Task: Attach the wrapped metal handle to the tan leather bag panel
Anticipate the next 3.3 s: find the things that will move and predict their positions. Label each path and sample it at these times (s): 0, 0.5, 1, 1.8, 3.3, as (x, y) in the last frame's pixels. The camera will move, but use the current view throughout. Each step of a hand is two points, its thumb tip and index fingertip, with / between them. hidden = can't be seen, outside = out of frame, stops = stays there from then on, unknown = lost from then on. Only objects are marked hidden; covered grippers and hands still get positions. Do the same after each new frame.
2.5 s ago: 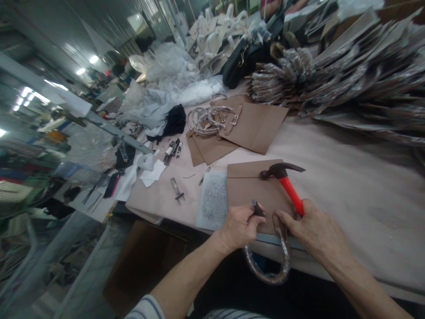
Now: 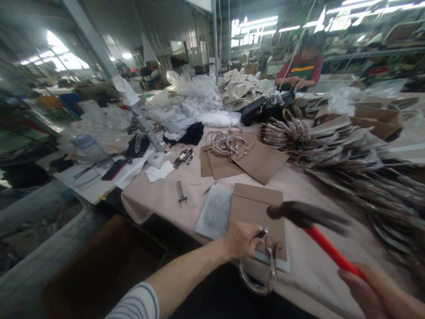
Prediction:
red-handled claw hammer: hidden (294, 217) (281, 215) (281, 214) (303, 226)
dark metal punch: (263, 233) (262, 233) (231, 190) (208, 186) (248, 227)
left hand: (261, 239)/(262, 235) (263, 239)/(265, 236) (237, 191)/(235, 193) (210, 186)/(210, 188) (255, 232)/(251, 227)

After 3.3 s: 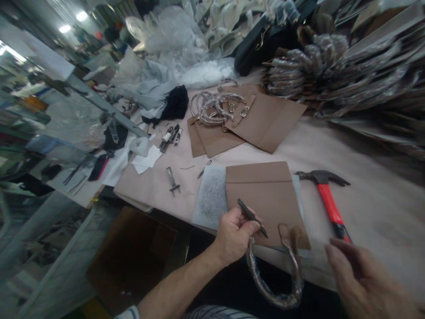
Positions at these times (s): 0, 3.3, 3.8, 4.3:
tan leather bag panel with wrapped handle: (264, 202) hidden (256, 209) (266, 194)
dark metal punch: (252, 218) (242, 221) (247, 223) (266, 207)
left hand: (260, 224)/(255, 216) (250, 229)/(247, 222) (253, 232)/(255, 225) (268, 215)/(270, 212)

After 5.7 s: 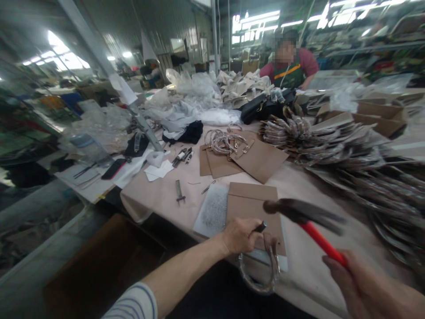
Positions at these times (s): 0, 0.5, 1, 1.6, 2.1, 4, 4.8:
dark metal punch: (260, 228) (259, 231) (261, 227) (251, 209) (194, 181) stops
small slim metal blade tool: (208, 187) (208, 187) (208, 187) (208, 187) (208, 187) hidden (250, 222)
left hand: (260, 234)/(262, 230) (260, 235)/(262, 229) (261, 234)/(263, 229) (252, 212)/(250, 212) (194, 187)/(193, 187) unknown

